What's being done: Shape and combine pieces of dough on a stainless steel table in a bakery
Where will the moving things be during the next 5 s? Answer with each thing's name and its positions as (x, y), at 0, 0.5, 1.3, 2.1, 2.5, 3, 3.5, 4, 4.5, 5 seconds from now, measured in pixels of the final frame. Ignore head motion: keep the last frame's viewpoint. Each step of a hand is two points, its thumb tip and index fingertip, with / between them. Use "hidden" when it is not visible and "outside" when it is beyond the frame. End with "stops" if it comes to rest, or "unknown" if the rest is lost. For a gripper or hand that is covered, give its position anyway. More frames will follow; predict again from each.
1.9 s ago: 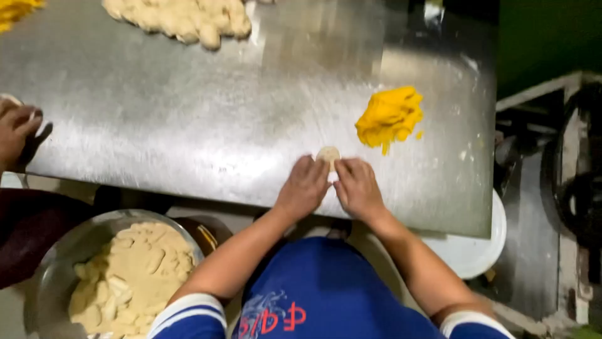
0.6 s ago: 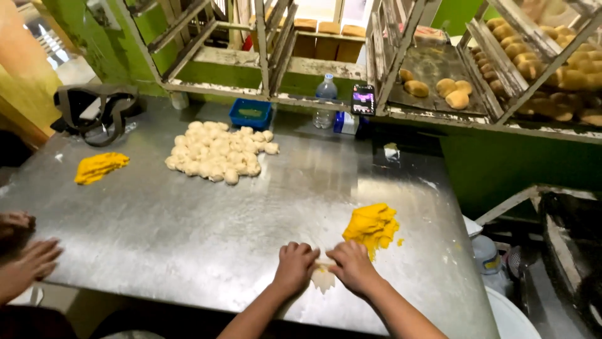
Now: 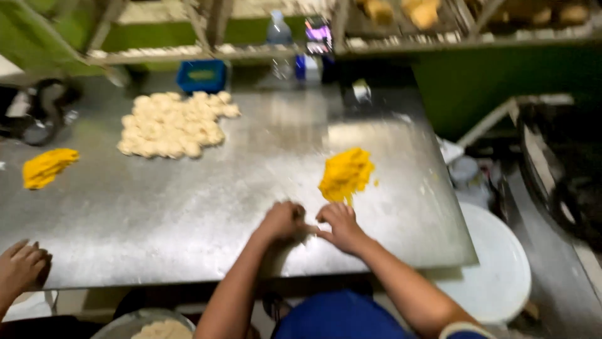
pale dough piece: hidden hidden (180, 143) (309, 209) (317, 224) (302, 215) (304, 212) (309, 221) (306, 219) (309, 224)
bit of yellow filling: hidden hidden (358, 157) (306, 210) (312, 220) hidden hidden hidden hidden hidden
left hand: (311, 227)/(299, 223) (271, 275)/(272, 262) (200, 146)/(193, 144) (299, 205)/(304, 199) (312, 226)/(310, 209) (298, 229)/(296, 216) (309, 229)/(306, 218) (323, 255)/(317, 242) (304, 213)/(301, 211) (306, 227)/(302, 220)
right hand: (315, 233)/(318, 222) (355, 161)/(356, 153) (361, 156)/(354, 151) (312, 209)/(313, 203) (318, 217)/(318, 212) (309, 237)/(311, 215) (311, 234)/(309, 217) (319, 244)/(312, 233) (308, 222)/(309, 210) (304, 227)/(313, 218)

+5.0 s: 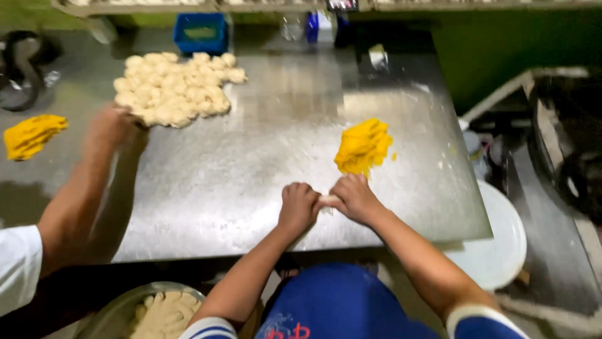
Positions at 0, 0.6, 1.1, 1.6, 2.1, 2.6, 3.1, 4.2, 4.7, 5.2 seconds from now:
pale dough piece: (237, 75) (237, 75) (237, 75) (237, 75) (253, 70) (328, 165) (327, 176) (317, 187) (317, 189) (315, 199)
bit of yellow filling: hidden hidden hidden (399, 125) (416, 163) (361, 177) (330, 179) hidden (314, 190) hidden
left hand: (324, 204)/(319, 197) (348, 205)/(326, 187) (211, 300)/(193, 291) (237, 119)/(226, 102) (255, 71)/(252, 80) (332, 164)/(330, 165) (324, 174)/(319, 166) (322, 200)/(313, 181) (327, 227)/(324, 214) (315, 196)/(307, 192)
right hand: (324, 204)/(332, 194) (382, 160)/(383, 157) (373, 128)/(367, 122) (401, 126)/(406, 118) (419, 165)/(421, 158) (361, 179)/(355, 140) (341, 181)/(333, 167) (319, 207)/(317, 184) (336, 227)/(327, 215) (312, 197)/(320, 192)

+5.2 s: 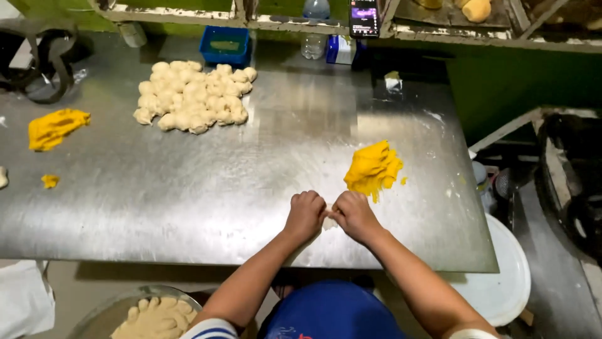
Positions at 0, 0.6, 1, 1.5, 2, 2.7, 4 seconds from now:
pale dough piece: hidden hidden hidden hidden (233, 105) (347, 209) (337, 209)
bit of yellow filling: hidden hidden hidden (406, 162) (410, 194) (373, 212) hidden
left hand: (329, 214)/(321, 209) (329, 223)/(322, 213) (373, 231)/(346, 207) (196, 302)/(164, 299) (242, 116)/(242, 103) (349, 211)/(352, 209) (336, 226)/(335, 201)
right hand: (326, 214)/(334, 210) (329, 225)/(338, 213) (382, 171)/(394, 165) (404, 165)/(409, 168) (413, 197)/(413, 189) (375, 214)/(367, 193) (340, 222)/(344, 196)

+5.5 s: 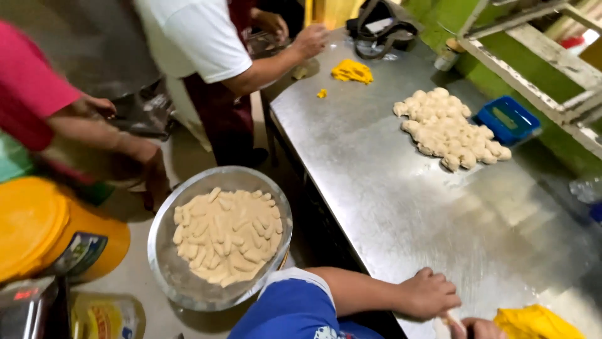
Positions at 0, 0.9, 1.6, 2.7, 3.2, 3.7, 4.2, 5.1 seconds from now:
pale dough piece: hidden hidden hidden (444, 288) (502, 331) (463, 302) (455, 307) (463, 303)
bit of yellow filling: hidden hidden hidden hidden (517, 337) (474, 301) hidden hidden
left hand: (449, 313)/(452, 305) outside/(466, 317) (315, 244)/(305, 221) (440, 299)/(444, 295) (507, 328)/(514, 324) (466, 295)/(479, 282) (453, 309)/(453, 309) (459, 329)/(458, 316)
right hand: (456, 319)/(462, 328) outside outside outside/(582, 336) outside/(516, 319) (477, 307)/(479, 304) (453, 322)/(464, 302) (458, 333)/(467, 316)

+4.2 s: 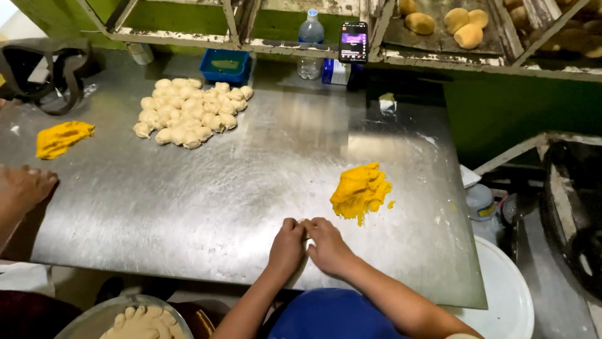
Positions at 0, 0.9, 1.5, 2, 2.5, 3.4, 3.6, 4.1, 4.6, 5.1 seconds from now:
pale dough piece: (306, 232) (302, 228) (300, 235) (301, 236) (302, 235) (319, 254) (309, 272) hidden hidden hidden
bit of yellow filling: hidden hidden hidden hidden hidden hidden hidden hidden (410, 180) (405, 206)
left hand: (303, 237)/(305, 235) (312, 249)/(304, 241) (310, 291)/(305, 271) (299, 226)/(290, 215) (304, 238)/(296, 227) (339, 267)/(314, 237) (307, 279)/(310, 266) (202, 295)/(179, 292) (235, 129)/(224, 115) (307, 192)/(299, 195)
right hand: (310, 245)/(304, 224) (314, 251)/(308, 236) (309, 272)/(307, 259) (299, 235)/(300, 215) (300, 242)/(309, 229) (373, 264)/(374, 262) (397, 225)/(396, 225) (364, 171)/(358, 158) (410, 182)/(414, 172) (405, 208)/(408, 197)

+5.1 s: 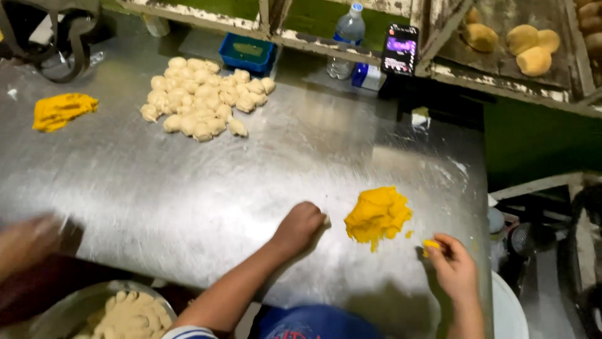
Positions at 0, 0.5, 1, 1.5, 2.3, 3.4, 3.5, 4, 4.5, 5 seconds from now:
pale dough piece: (325, 221) (347, 294) (337, 278) (324, 261) (326, 274) (330, 261) (331, 262) hidden hidden hidden
bit of yellow filling: (431, 246) (344, 287) (337, 276) (327, 263) (325, 274) hidden hidden hidden hidden hidden
left hand: (329, 222)/(321, 223) (336, 305)/(344, 280) (335, 285)/(338, 264) (313, 282)/(311, 248) (332, 320)/(327, 315) (324, 267)/(320, 258) (326, 267)/(320, 257) (357, 296)/(335, 258) outside/(146, 336) (246, 140)/(234, 123)
right hand: (430, 249)/(435, 237) (347, 289)/(354, 287) (341, 267)/(345, 273) (323, 286)/(344, 257) (331, 317)/(326, 296) (326, 266)/(339, 257) (326, 266)/(338, 248) (398, 291)/(400, 284) (389, 199)/(391, 187) (429, 208)/(435, 202)

